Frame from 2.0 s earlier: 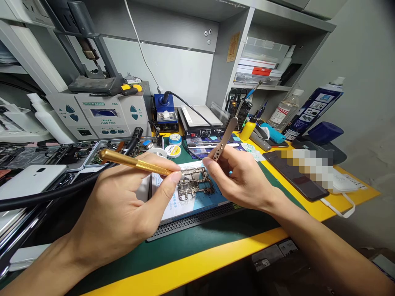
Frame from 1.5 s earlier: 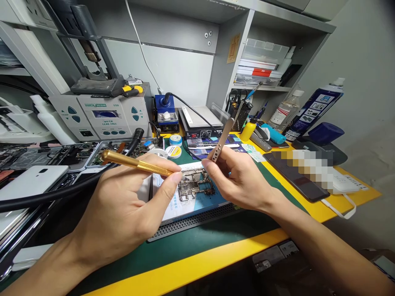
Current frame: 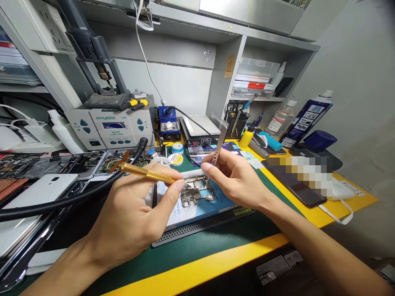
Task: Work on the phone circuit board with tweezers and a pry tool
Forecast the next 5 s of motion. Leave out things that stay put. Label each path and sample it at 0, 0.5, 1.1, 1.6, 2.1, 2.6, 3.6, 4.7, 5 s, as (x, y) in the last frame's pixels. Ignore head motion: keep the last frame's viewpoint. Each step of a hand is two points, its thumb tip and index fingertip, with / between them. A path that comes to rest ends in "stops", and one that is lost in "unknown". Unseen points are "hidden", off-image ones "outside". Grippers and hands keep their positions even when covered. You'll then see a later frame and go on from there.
metal tweezers: (216, 157) (214, 166) (214, 153) (224, 155) (233, 160) (224, 163) (222, 164) stops
right hand: (202, 164)/(203, 168) (210, 155)/(215, 167) (208, 150)/(220, 155) (210, 167)/(227, 173) (217, 171)/(224, 177) (209, 169)/(218, 179) (208, 174)/(216, 182) stops

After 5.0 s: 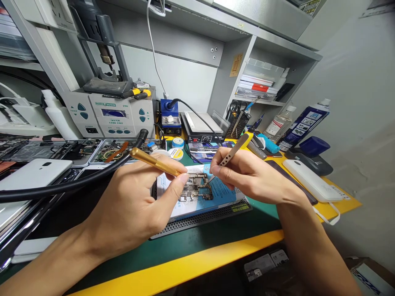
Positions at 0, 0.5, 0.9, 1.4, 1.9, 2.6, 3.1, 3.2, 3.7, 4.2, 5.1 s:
metal tweezers: (226, 160) (225, 158) (223, 157) (222, 156) (220, 156) (217, 160) (216, 159) (215, 160) (215, 156) (219, 155) (230, 152)
right hand: (212, 169)/(219, 176) (211, 172)/(216, 177) (207, 170)/(216, 175) (209, 169)/(218, 174) (209, 170)/(216, 174) (206, 174)/(214, 179) (203, 175)/(210, 180) (201, 177)/(211, 180) (199, 167)/(207, 173) (203, 163)/(211, 169) (213, 152)/(229, 166)

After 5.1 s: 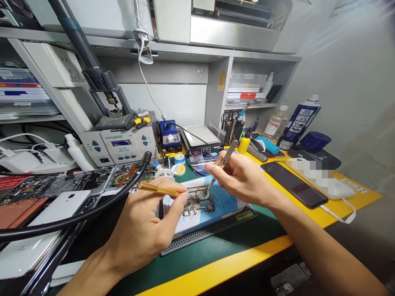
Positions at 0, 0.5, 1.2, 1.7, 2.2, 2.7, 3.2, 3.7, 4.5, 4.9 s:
metal tweezers: (222, 164) (219, 169) (218, 170) (218, 171) (212, 171) (214, 170) (210, 170) stops
right hand: (205, 167)/(223, 178) (204, 170)/(222, 180) (202, 172)/(218, 181) (202, 174)/(220, 182) (196, 180)/(211, 188) (199, 173)/(207, 178) (193, 172)/(198, 177) (207, 136)/(208, 168) (207, 140)/(220, 175) (207, 140)/(206, 174)

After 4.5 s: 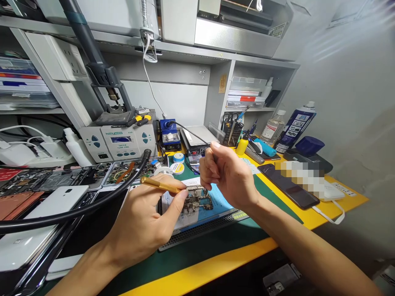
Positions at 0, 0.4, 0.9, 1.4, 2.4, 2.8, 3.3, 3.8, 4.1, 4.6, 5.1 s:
gold-handled pry tool: (162, 185) (162, 185) (161, 184) (161, 185) (158, 184) (155, 177) (159, 177) (160, 174) (155, 171) (158, 178) (157, 181)
metal tweezers: (209, 171) (211, 169) (207, 173) (209, 172) (225, 166) (223, 170) (232, 194) (231, 188) (229, 153) (221, 161) (227, 155)
left hand: (183, 193)/(185, 194) (182, 193)/(187, 192) (182, 193)/(186, 191) (182, 193)/(186, 192) (180, 192)/(183, 190) (173, 184)/(175, 184) (179, 183)/(174, 181) (178, 183)/(174, 178) (174, 178)/(170, 175) (173, 181)/(172, 191) (174, 187)/(174, 188)
right hand: (210, 139)/(221, 173) (209, 139)/(207, 172) (206, 147)/(193, 158) (211, 146)/(198, 150) (224, 137)/(213, 144) (213, 166)/(227, 181) (224, 186)/(217, 204) (222, 184)/(218, 199) (214, 152)/(213, 160) (210, 161)/(210, 167) (217, 150)/(217, 171)

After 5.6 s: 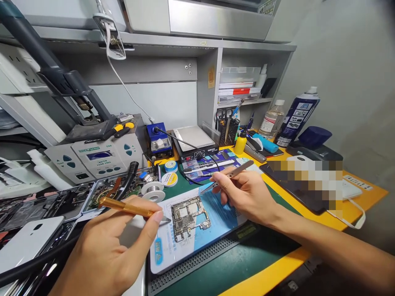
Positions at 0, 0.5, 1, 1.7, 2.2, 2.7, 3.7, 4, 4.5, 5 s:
gold-handled pry tool: (132, 209) (142, 219) (137, 225) (143, 217) (143, 219) (143, 219) (142, 221) (142, 222) (144, 220) (141, 211)
metal tweezers: (226, 177) (227, 178) (224, 174) (225, 175) (225, 175) (225, 176) (226, 177) (226, 177) (224, 182) (219, 187)
left hand: (158, 216)/(158, 210) (167, 217)/(174, 210) (169, 216)/(176, 206) (171, 210)/(176, 209) (171, 211)/(176, 208) (171, 211)/(177, 207) (170, 213)/(178, 208) (170, 214)/(178, 208) (171, 214)/(177, 209) (167, 209)/(173, 210)
right hand: (212, 174)/(219, 198) (212, 175)/(223, 203) (210, 168)/(221, 199) (210, 169)/(224, 200) (210, 172)/(225, 203) (211, 172)/(226, 204) (210, 172)/(223, 203) (210, 173)/(219, 201) (213, 169)/(218, 185) (207, 176)/(214, 188)

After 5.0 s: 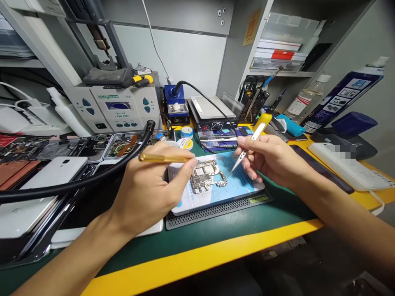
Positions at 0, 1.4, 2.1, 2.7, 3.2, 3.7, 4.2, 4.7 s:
gold-handled pry tool: (167, 159) (138, 133) (150, 156) (158, 143) (156, 143) (144, 145) (147, 146) (149, 148)
metal tweezers: (244, 152) (258, 143) (259, 135) (259, 134) (256, 136) stops
left hand: (192, 162)/(197, 164) (171, 140)/(169, 139) (185, 152)/(184, 147) (180, 151)/(173, 153) (181, 152)/(173, 154) (175, 148)/(172, 149) (176, 151)/(179, 155) (175, 153)/(179, 156)
right hand: (234, 139)/(237, 154) (241, 126)/(238, 142) (245, 123)/(233, 131) (244, 125)/(232, 132) (242, 127)/(233, 136) (239, 128)/(232, 134) (237, 131)/(230, 137) (236, 132)/(229, 137)

